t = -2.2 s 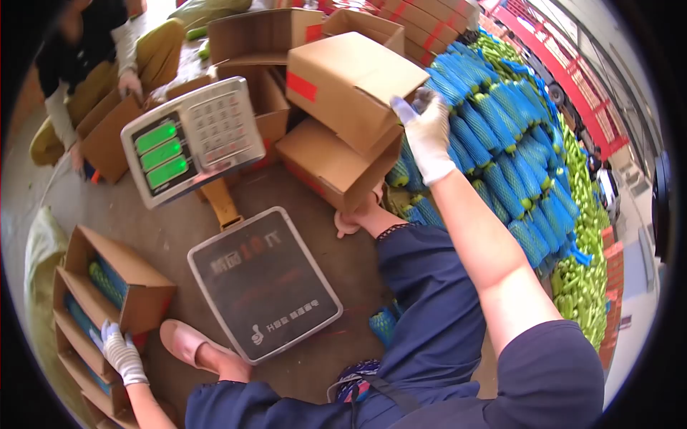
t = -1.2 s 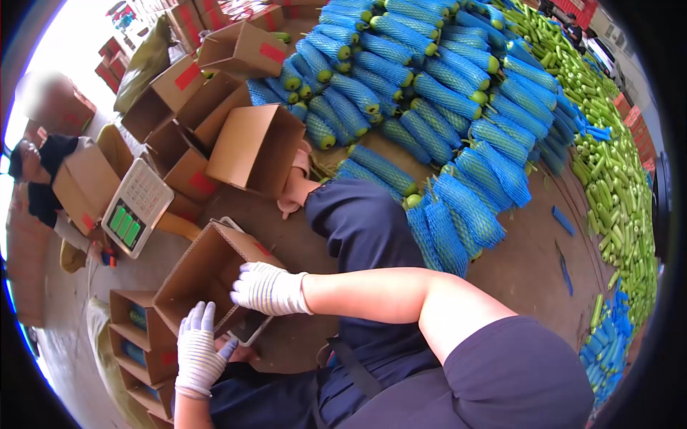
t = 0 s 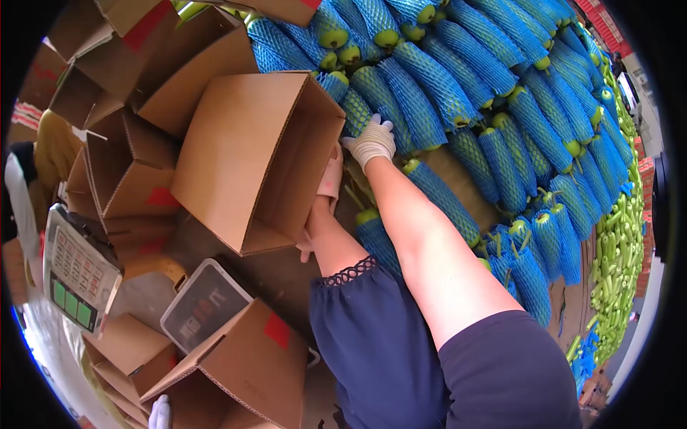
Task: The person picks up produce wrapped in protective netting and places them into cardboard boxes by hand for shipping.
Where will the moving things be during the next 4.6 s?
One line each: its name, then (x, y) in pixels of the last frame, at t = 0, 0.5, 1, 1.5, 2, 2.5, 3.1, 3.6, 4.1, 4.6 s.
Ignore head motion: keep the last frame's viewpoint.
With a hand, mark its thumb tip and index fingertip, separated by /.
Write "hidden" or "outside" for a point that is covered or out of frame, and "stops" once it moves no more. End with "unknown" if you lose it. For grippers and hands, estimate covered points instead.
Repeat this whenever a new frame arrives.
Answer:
open cardboard box with red tape: (236, 375) (240, 396) (236, 392) (242, 388) (242, 381) (233, 389) (257, 373) (248, 357) (246, 365) (214, 359)
green gourd in blue netting: (357, 113) (431, 198) (451, 226) (436, 232) stops
green gourd in blue netting: (502, 168) (502, 168) (502, 168) (502, 168) (495, 162) (544, 279) outside (255, 400) stops
left hand: outside/(164, 403) outside outside outside/(234, 428) (225, 427)/(210, 403) outside outside/(191, 422) outside/(192, 420) outside/(180, 416) outside/(111, 418)
right hand: (345, 143)/(379, 120) (472, 214)/(441, 206) (464, 271)/(482, 226) (496, 206)/(508, 184) (491, 195)/(514, 177) (586, 302)/(521, 274) outside (271, 410)/(243, 380) outside (515, 313)/(538, 284)

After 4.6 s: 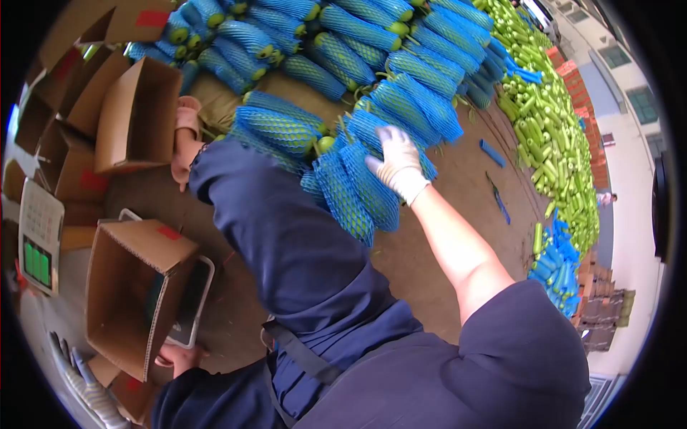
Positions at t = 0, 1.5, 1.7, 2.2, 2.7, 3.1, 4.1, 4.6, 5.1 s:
open cardboard box with red tape: (137, 292) (137, 292) (137, 292) (137, 292) (137, 292) (137, 292) (137, 292) (148, 281) (148, 274)
green gourd in blue netting: hidden (390, 123) (390, 123) (392, 103) (155, 242) (95, 371) (93, 331) (129, 297) (119, 308)
left hand: (71, 353)/(53, 334) (145, 315)/(113, 282) (146, 317)/(117, 284) (128, 332)/(101, 290) (112, 386)/(100, 271) unknown
right hand: (373, 165)/(381, 129) (413, 139)/(412, 144) (414, 135)/(410, 141) (400, 117)/(418, 98) (384, 198)/outside (70, 294)/(64, 139) (106, 334)/(65, 322) (132, 313)/(116, 303) (136, 301)/(106, 290)

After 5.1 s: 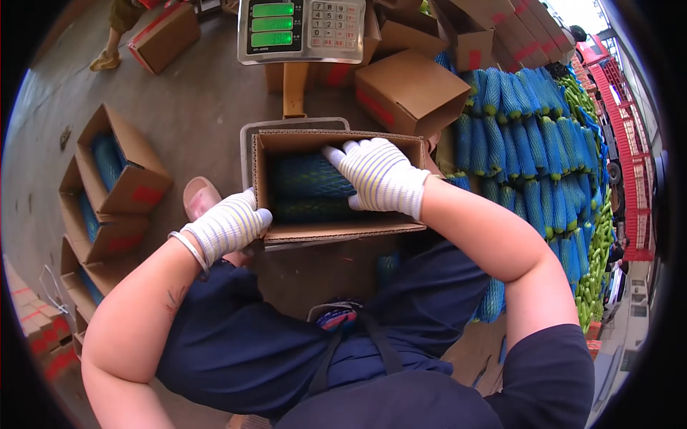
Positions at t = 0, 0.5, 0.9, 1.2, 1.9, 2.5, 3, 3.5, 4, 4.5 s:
open cardboard box with red tape: (338, 184) (326, 175) (329, 174) (326, 172) (368, 200) (362, 181) (352, 186) (392, 185) (340, 175) (329, 179)
green gourd in blue netting: (535, 268) (535, 268) (535, 268) (535, 268) (535, 268) (535, 268) (535, 266) (548, 253) (361, 191) (325, 204)
left hand: (264, 218)/(259, 218) (264, 212)/(261, 212) (261, 216)/(258, 214) (263, 211)/(257, 208) (368, 218)/(394, 189) (340, 216)/(358, 181) (318, 216)/(327, 202) (355, 234)/(362, 203) (256, 200)/(248, 148) (254, 196)/(253, 146)
right hand: (354, 198)/(334, 153) (357, 174)/(349, 154) (368, 179)/(359, 170) (353, 169)/(352, 165) (495, 296)/(505, 288) (532, 282)/(540, 279) (527, 281)/(542, 281) (561, 274)/(555, 264) (394, 194)/(381, 187) (358, 221)/(354, 197)

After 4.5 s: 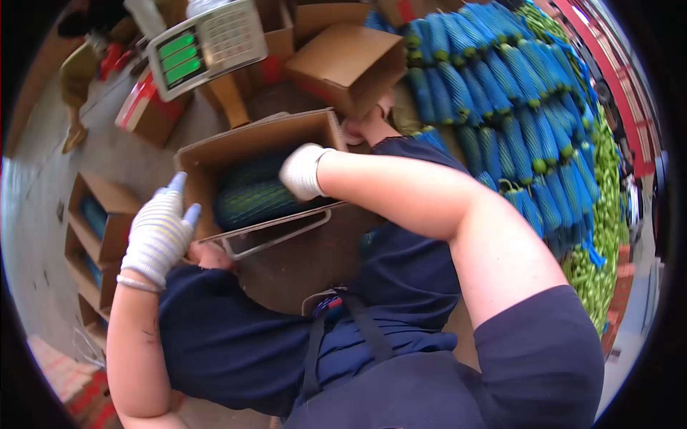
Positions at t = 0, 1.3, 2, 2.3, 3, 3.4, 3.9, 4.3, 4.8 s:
open cardboard box with red tape: (261, 174) (276, 181) (276, 181) (276, 181) (275, 176) (276, 187) (277, 178) (274, 173) (277, 171)
green gourd in blue netting: (263, 198) (291, 197) stops
green gourd in blue netting: hidden (484, 190) (510, 150) (449, 136) hidden hidden hidden hidden hidden
left hand: (189, 210)/(178, 168) (235, 199)/(235, 173) (235, 187)/(236, 162) (231, 198)/(233, 169) (261, 192)/(259, 161) (266, 224)/(266, 174) (277, 219)/(279, 177) (274, 224)/(277, 186) (273, 205)/(273, 148)
right hand: (301, 205)/(296, 183) (486, 197)/(496, 187) (511, 158)/(518, 138) (451, 153)/(463, 134) (474, 191)/(487, 173) (488, 204)/(508, 182) (489, 166)/(508, 145) (482, 164)/(494, 146) (480, 163)/(491, 145)

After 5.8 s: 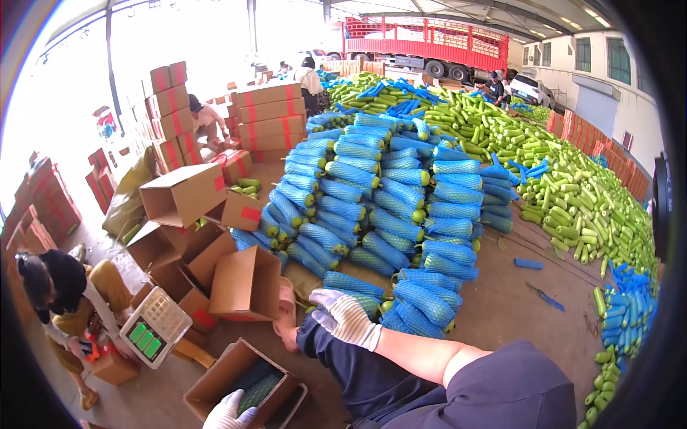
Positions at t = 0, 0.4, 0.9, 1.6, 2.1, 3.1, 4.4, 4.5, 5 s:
open cardboard box with red tape: (243, 386) (243, 384) (244, 389) (246, 391) (251, 389) (257, 378) (239, 389) stops
long-stemmed green gourd in blue netting: (449, 252) (449, 252) (449, 252) (449, 252) (449, 252) (449, 252) (445, 224) (445, 223) (376, 259)
left hand: (252, 410)/(240, 391) (251, 407)/(236, 389) (247, 407)/(228, 387) (247, 405)/(231, 386) (242, 398)/(233, 385) (250, 386)/(244, 382) (214, 427)/(194, 419) outside/(198, 422) (200, 401)/(189, 390)
right hand: (317, 315)/(314, 297) (319, 314)/(317, 297) (312, 318)/(309, 301) (342, 316)/(340, 299) (386, 283)/(387, 275) (452, 215)/(449, 201) (445, 219)/(444, 212) (445, 223)/(443, 212) (401, 225)/(387, 233)

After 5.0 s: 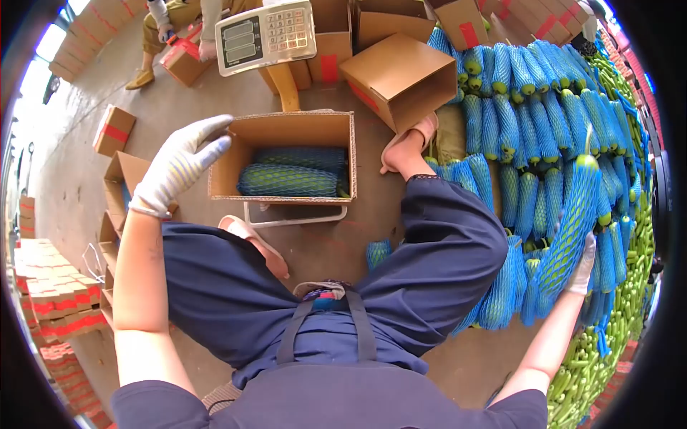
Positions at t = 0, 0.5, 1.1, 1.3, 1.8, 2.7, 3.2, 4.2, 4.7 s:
long-stemmed green gourd in blue netting: (566, 236) (284, 75) (307, 110) (304, 135) (301, 144) (313, 132) (243, 116) (544, 275) hidden
left hand: (225, 143)/(227, 121) (209, 92)/(223, 68) (258, 152)/(263, 84) (269, 162)/(289, 106) (277, 164)/(294, 119) (300, 162)/(309, 111) (190, 96)/(193, 62) (318, 224)/(323, 175) unknown
right hand: (590, 236)/(570, 216) (237, 93)/(255, 51) (367, 124)/(375, 97) (438, 160)/(444, 139) (447, 185)/(454, 166) (360, 148)/(369, 139) (351, 210)/(403, 122) (536, 264)/(558, 256) unknown

